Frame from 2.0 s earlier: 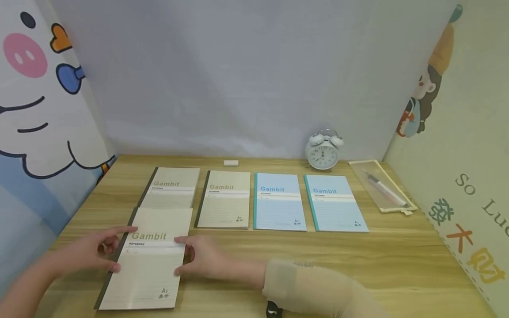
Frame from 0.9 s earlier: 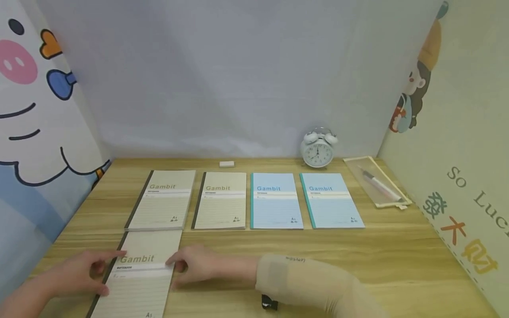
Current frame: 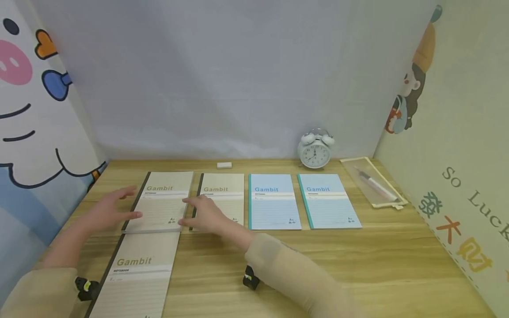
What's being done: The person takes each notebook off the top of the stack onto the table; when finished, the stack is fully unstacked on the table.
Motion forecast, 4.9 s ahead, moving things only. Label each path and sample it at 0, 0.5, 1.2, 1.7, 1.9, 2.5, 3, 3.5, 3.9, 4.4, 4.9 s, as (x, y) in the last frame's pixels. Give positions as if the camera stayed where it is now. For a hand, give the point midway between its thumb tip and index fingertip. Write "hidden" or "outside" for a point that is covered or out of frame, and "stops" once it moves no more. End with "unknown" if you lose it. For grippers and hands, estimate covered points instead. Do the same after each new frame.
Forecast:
beige Gambit notebook: (160, 200) (160, 200) (160, 199) (162, 194) (166, 189) (174, 178) (191, 186) (204, 217) (209, 246) (211, 271) (211, 275)
left hand: (145, 198) (144, 198) (145, 199) (147, 192) (148, 185) (157, 173) (171, 181) (183, 210) (189, 234) (192, 259) (190, 258)
right hand: (182, 208) (179, 204) (178, 207) (181, 202) (185, 197) (199, 176) (214, 180) (226, 207) (231, 234) (233, 260) (232, 262)

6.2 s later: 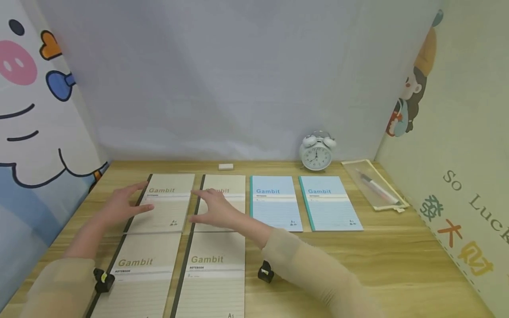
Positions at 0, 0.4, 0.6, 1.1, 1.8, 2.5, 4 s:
beige Gambit notebook: (162, 201) (162, 201) (162, 201) (162, 201) (162, 201) (166, 188) (229, 164)
left hand: (154, 193) (151, 194) (150, 196) (150, 199) (151, 200) (152, 185) (202, 161)
right hand: (192, 202) (186, 203) (185, 204) (182, 210) (181, 212) (189, 195) (252, 164)

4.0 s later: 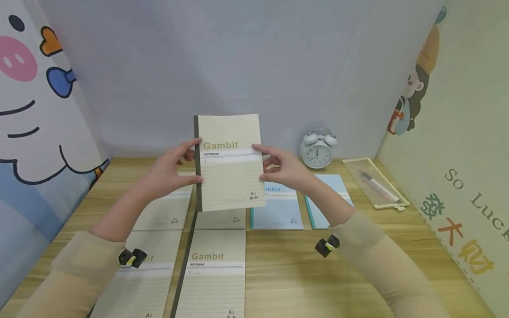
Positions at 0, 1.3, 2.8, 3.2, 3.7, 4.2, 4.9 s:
beige Gambit notebook: (230, 162) (283, 260) (281, 288) stops
left hand: (203, 159) (256, 240) (227, 208) (187, 182) (162, 186) (149, 194) (148, 202)
right hand: (252, 162) (295, 241) (273, 215) (245, 193) (208, 194) (189, 200) (181, 208)

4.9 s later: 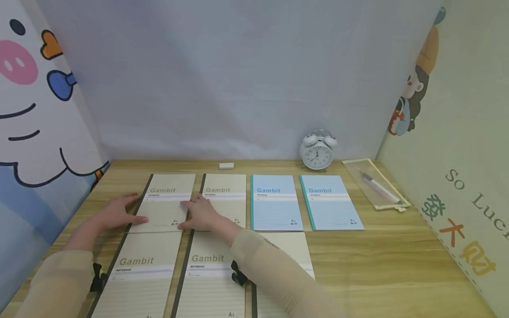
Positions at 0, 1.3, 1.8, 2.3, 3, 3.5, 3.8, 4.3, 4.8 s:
beige Gambit notebook: (163, 201) (166, 185) (181, 172) (201, 164) (238, 159) (272, 173) (288, 190) (320, 229) (343, 254)
left hand: (148, 204) (147, 182) (162, 170) (181, 164) (214, 158) (245, 168) (259, 180) (289, 214) (312, 236)
right hand: (181, 210) (188, 193) (203, 178) (225, 166) (260, 156) (291, 163) (304, 175) (330, 200) (348, 225)

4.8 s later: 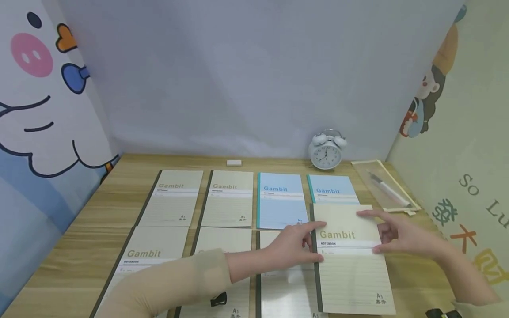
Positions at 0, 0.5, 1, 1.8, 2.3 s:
beige Gambit notebook: (351, 256) (357, 271) (360, 277) stops
left hand: (319, 236) (326, 252) (327, 258) (326, 255) (294, 228)
right hand: (356, 227) (359, 244) (361, 251) (360, 244) (350, 210)

